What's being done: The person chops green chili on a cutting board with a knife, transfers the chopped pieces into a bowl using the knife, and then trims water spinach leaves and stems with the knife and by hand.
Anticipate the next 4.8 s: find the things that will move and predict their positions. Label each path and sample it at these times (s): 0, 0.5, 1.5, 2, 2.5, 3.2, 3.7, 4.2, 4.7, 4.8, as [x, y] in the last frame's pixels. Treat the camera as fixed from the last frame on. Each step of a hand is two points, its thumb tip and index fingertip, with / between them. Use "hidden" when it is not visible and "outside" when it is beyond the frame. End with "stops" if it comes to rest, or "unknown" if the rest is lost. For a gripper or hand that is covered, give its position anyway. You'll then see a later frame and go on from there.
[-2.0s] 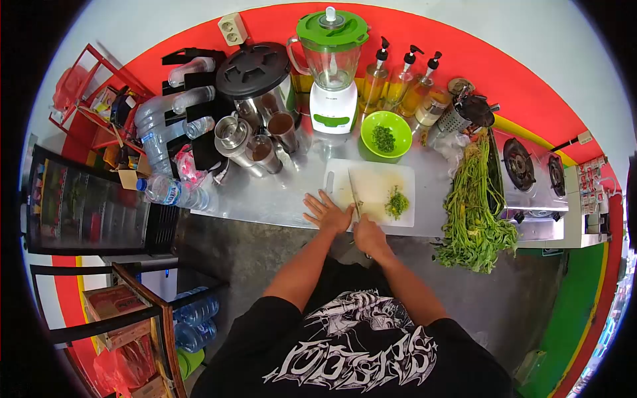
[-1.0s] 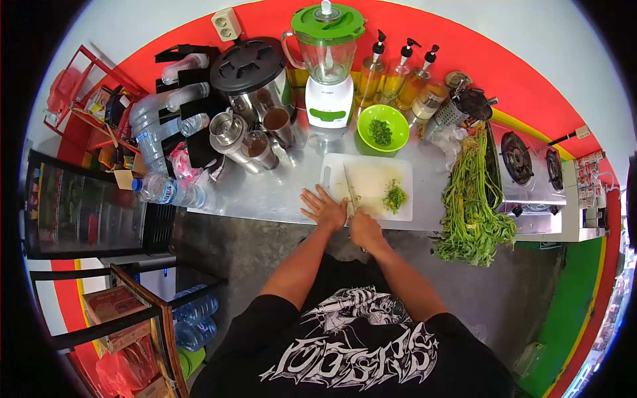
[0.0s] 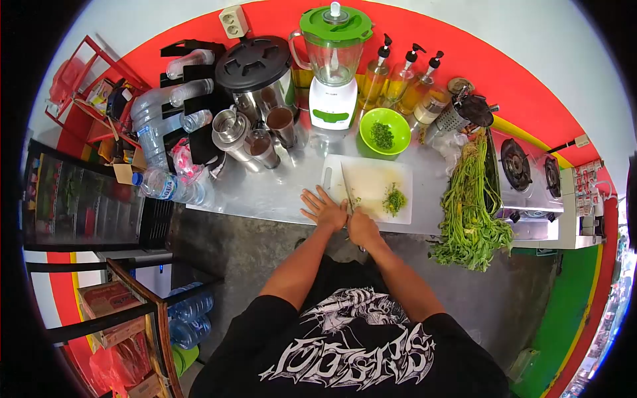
white plastic cutting board: [367, 188] [367, 188] [367, 188] [367, 188] [363, 196] [331, 190] [347, 165] [360, 153] [345, 155] [346, 158]
steel kitchen knife: [349, 197] [352, 193] [368, 196] [382, 202] [396, 217] [358, 191] [373, 161] [407, 140] [414, 139] [415, 146]
pile of chopped green chili: [394, 201] [394, 201] [394, 201] [394, 201] [394, 201] [371, 196] [388, 162] [394, 141] [378, 133] [379, 136]
left hand: [345, 201]/[314, 187] [345, 198]/[315, 187] [345, 193]/[314, 186] [332, 198]/[314, 188] [321, 199]/[312, 196] [285, 212]/[300, 200] [307, 194]/[320, 173] [340, 191]/[342, 167] [337, 202]/[330, 176] [341, 203]/[333, 176]
right hand: [350, 220]/[357, 216] [348, 216]/[356, 215] [366, 218]/[373, 217] [385, 229]/[392, 227] [387, 240]/[392, 247] [354, 219]/[362, 225] [379, 196]/[386, 194] [422, 167]/[424, 163] [432, 159]/[432, 152] [430, 160]/[430, 154]

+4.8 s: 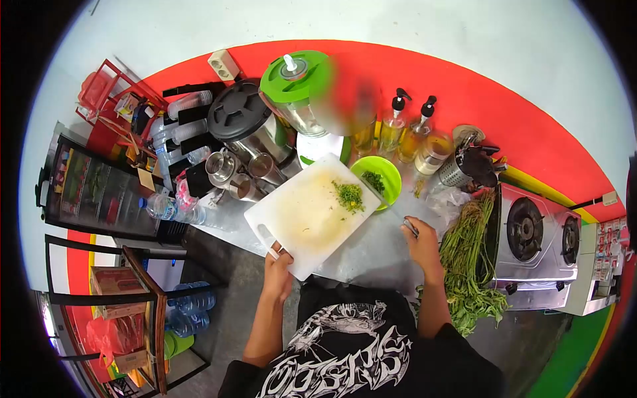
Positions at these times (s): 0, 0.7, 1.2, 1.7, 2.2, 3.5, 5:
white plastic cutting board: [313, 216] [324, 226] [327, 230] stops
steel kitchen knife: [392, 208] [383, 204] [378, 207] [373, 215] [377, 201] [323, 253] [345, 225]
pile of chopped green chili: [349, 196] [359, 207] [358, 209] [360, 212] [362, 209] [365, 210] hidden
left hand: [293, 262]/[294, 234] [304, 267]/[305, 242] [307, 271]/[309, 246] [309, 273]/[310, 248] [313, 271]/[313, 245] [315, 267]/[314, 244] [315, 275]/[314, 250]
right hand: [406, 227]/[409, 218] [403, 219]/[404, 216] [398, 223]/[400, 221] [396, 228]/[396, 226] [395, 216]/[395, 212] [360, 270]/[356, 256] [372, 243]/[369, 232]

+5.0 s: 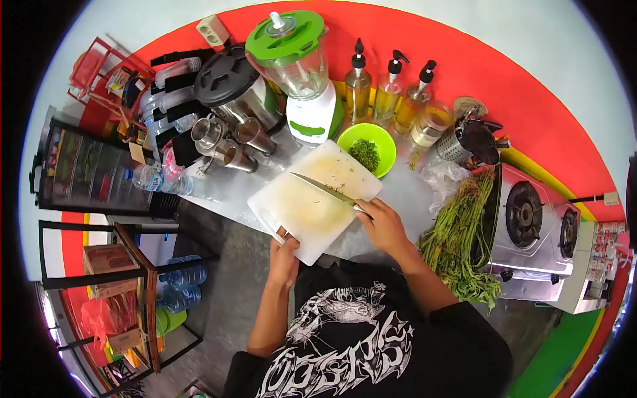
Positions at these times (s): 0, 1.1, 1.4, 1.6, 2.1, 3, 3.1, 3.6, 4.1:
white plastic cutting board: [315, 201] [307, 204] [303, 206] [301, 205] [308, 211] [296, 210] [298, 212] [331, 226] [335, 209]
steel kitchen knife: [333, 193] [340, 206] [358, 176] [364, 166] [358, 168] [363, 154] [364, 150] [377, 156] [379, 152]
left hand: [299, 246]/[299, 219] [285, 252]/[287, 227] [283, 257]/[284, 230] [279, 257]/[281, 231] [281, 262]/[286, 234] [268, 263]/[269, 237] [274, 267]/[275, 242] [294, 266]/[302, 240] [296, 242]/[305, 216]
right hand: [361, 214]/[359, 202] [370, 225]/[370, 214] [383, 197]/[382, 186] [386, 187]/[386, 177] [376, 190]/[377, 180] [378, 177]/[380, 169] [378, 174]/[380, 169] [389, 164]/[385, 168] [393, 167]/[391, 168]

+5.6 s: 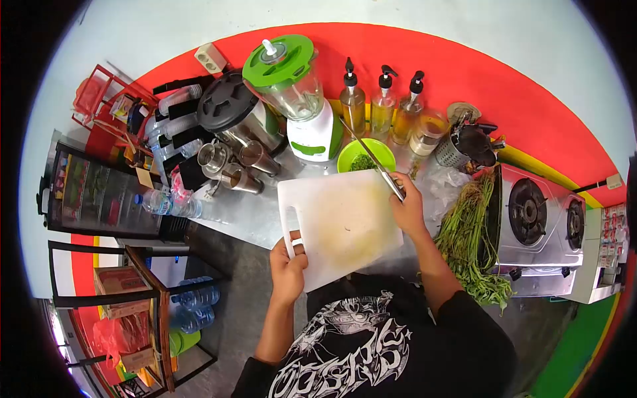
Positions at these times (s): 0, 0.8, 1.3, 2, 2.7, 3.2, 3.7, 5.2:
white plastic cutting board: [340, 227] [317, 219] [315, 226] [315, 222] [313, 221] [305, 214] [305, 221] [352, 230]
steel kitchen knife: [373, 159] [376, 190] [359, 195] [354, 190] [369, 194] [366, 206] [363, 229] [394, 238]
left hand: [303, 261]/[310, 235] [284, 256]/[286, 231] [289, 258]/[287, 237] [289, 255]/[289, 235] [283, 249]/[282, 231] [277, 237]/[278, 219] [267, 237]/[275, 224] [329, 259]/[331, 227]
right hand: [394, 196]/[393, 176] [403, 220]/[403, 206] [384, 225]/[381, 206] [374, 224]/[373, 205] [384, 220]/[385, 207] [376, 233]/[379, 220] [365, 265]/[374, 255] [377, 271]/[390, 265]

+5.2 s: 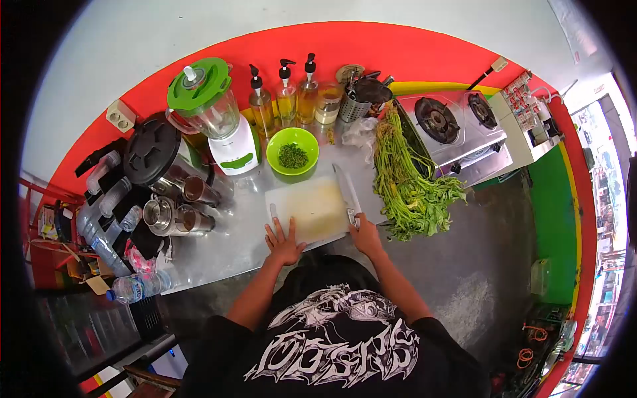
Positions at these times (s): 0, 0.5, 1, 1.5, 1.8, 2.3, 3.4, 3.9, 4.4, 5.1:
single water spinach stalk: hidden hidden hidden hidden hidden hidden [452, 166] [466, 198] [426, 225] [270, 236]
left hand: [306, 245]/[291, 217] [305, 246]/[292, 219] [324, 228]/[310, 200] [393, 185]/[385, 171] [396, 178]/[387, 170] [417, 182]/[412, 169] [399, 199]/[397, 184] [396, 215]/[398, 195] [420, 233]/[423, 225] [276, 238]/[276, 228]
right hand: [351, 227]/[357, 216] [351, 223]/[357, 207] [396, 201]/[394, 197] [405, 180]/[405, 175] [406, 181]/[404, 176] [412, 170]/[413, 173] [450, 169]/[446, 162] [467, 203]/[464, 196] [425, 232]/[424, 224] [341, 231]/[346, 215]

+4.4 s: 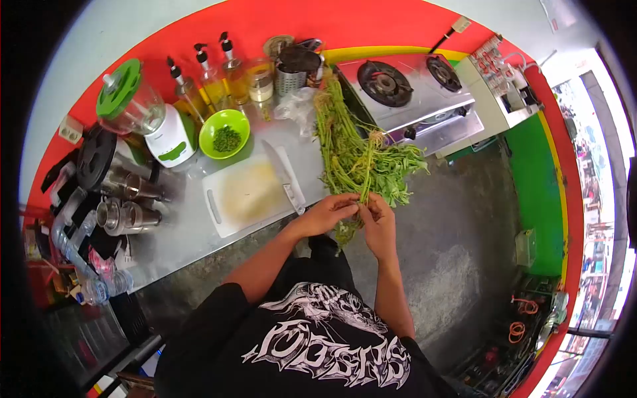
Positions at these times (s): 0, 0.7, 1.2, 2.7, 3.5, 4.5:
steel kitchen knife: [284, 177] [284, 177] [281, 173] [275, 186] stops
single water spinach stalk: [362, 199] [189, 223] [204, 215] [217, 217] stops
left hand: [356, 209]/[362, 199] [195, 225]/[194, 214] [221, 216]/[222, 208] [264, 195]/[263, 189] [264, 197]/[266, 191] [265, 197]/[265, 196]
right hand: [360, 206]/[359, 197] [274, 212]/[278, 194] [290, 209]/[296, 189] [285, 212]/[286, 195] [286, 219]/[282, 198] [287, 220]/[279, 195]

